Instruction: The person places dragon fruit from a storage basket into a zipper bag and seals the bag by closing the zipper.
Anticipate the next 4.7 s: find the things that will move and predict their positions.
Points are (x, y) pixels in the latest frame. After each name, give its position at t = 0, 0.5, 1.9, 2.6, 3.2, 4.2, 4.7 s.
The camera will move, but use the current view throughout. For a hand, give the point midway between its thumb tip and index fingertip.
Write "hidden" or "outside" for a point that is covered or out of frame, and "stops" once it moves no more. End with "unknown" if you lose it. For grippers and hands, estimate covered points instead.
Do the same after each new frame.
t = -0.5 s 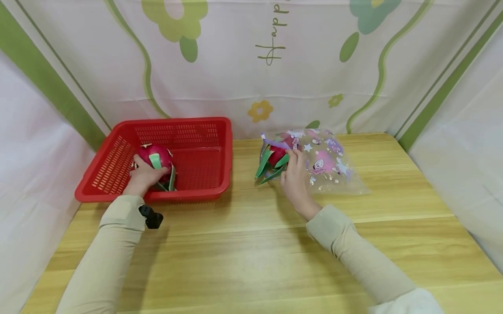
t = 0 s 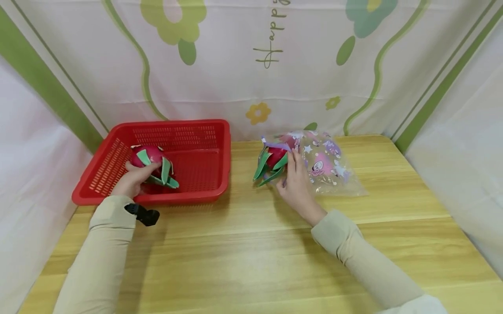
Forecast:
dragon fruit: (150, 162) (160, 159) (159, 158) (158, 155) (190, 135) (257, 155) (268, 158)
left hand: (138, 161) (142, 155) (155, 159) (152, 155) (176, 139) (244, 157) (256, 165)
right hand: (287, 166) (286, 167) (287, 168) (284, 160) (287, 154) (288, 154) (291, 156)

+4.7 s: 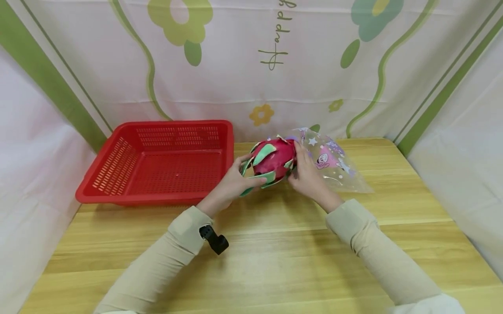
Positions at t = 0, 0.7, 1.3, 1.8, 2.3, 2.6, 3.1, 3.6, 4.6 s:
dragon fruit: (272, 160) (279, 161) (278, 162) (287, 168) (296, 164) (296, 163) (298, 161) (298, 163) (305, 165)
left hand: (259, 166) (271, 170) (270, 168) (277, 173) (287, 169) (287, 167) (277, 162) (277, 159) (278, 155)
right hand: (294, 158) (295, 157) (296, 158) (299, 165) (304, 163) (304, 164) (305, 165) (303, 165) (298, 167)

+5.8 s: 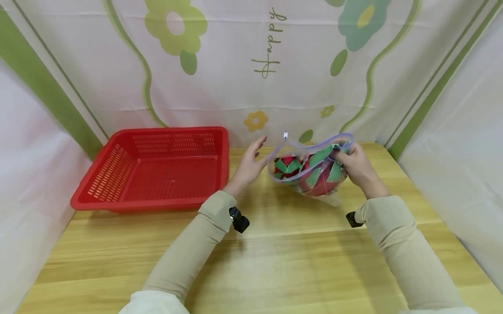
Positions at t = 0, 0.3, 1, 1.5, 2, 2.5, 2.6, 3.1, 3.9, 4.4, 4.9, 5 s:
dragon fruit: (322, 174) (315, 181) (306, 181) (303, 178) (298, 170) (298, 175) stops
dragon fruit: (289, 167) (276, 183) (271, 182) (267, 180) (261, 173) (261, 179) stops
clear printed zipper bag: (310, 169) (298, 175) (292, 168) (288, 164) (284, 156) (284, 157) (283, 157) (284, 156) (282, 160) stops
left hand: (270, 144) (276, 147) (261, 135) (258, 133) (243, 121) (241, 120) (240, 120) (238, 116) (238, 119) (237, 120) (240, 122) (241, 122)
right hand: (332, 149) (326, 152) (335, 151) (330, 152) (353, 129) (350, 115) (347, 114) (345, 109) (300, 101) (250, 118) (244, 126) (244, 128)

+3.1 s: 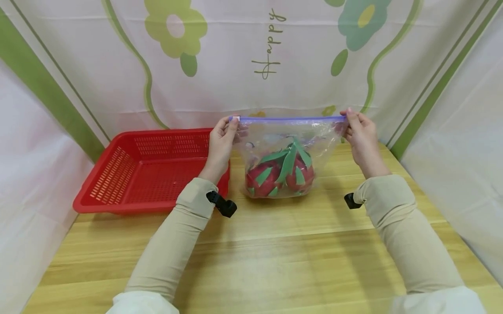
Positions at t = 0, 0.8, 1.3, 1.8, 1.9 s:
right hand: (346, 109) (300, 102) (250, 119) (244, 127) (244, 129)

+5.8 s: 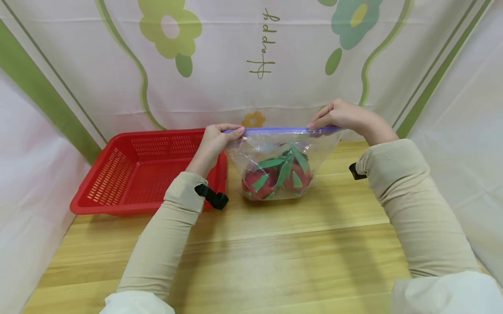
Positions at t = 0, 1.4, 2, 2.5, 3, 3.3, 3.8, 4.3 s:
dragon fruit: (296, 177) (296, 177) (296, 177) (296, 177) (296, 177) (296, 177) (297, 180) (303, 188)
dragon fruit: (259, 182) (259, 182) (259, 182) (259, 182) (259, 182) (259, 182) (259, 185) (268, 190)
clear printed zipper bag: (280, 162) (278, 163) (279, 164) (279, 164) (279, 165) (278, 168) (278, 173) (287, 190)
left hand: (244, 128) (240, 132) (240, 133) (240, 133) (241, 135) (240, 137) (244, 155) (257, 168)
right hand: (308, 126) (312, 129) (314, 128) (321, 127) (328, 130) (327, 137) (319, 154) (308, 166)

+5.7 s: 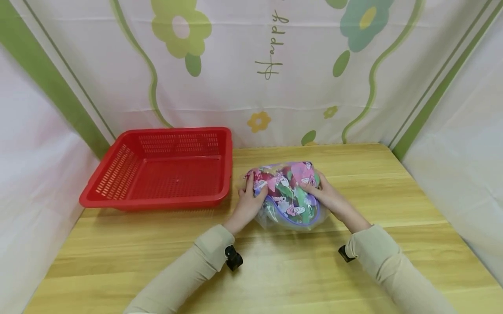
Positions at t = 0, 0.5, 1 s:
dragon fruit: (303, 185) (311, 185) (332, 168)
dragon fruit: (264, 187) (271, 186) (291, 168)
clear printed zipper bag: (285, 194) (292, 195) (313, 177)
left hand: (259, 179) (268, 181) (291, 165)
right hand: (307, 176) (318, 178) (341, 163)

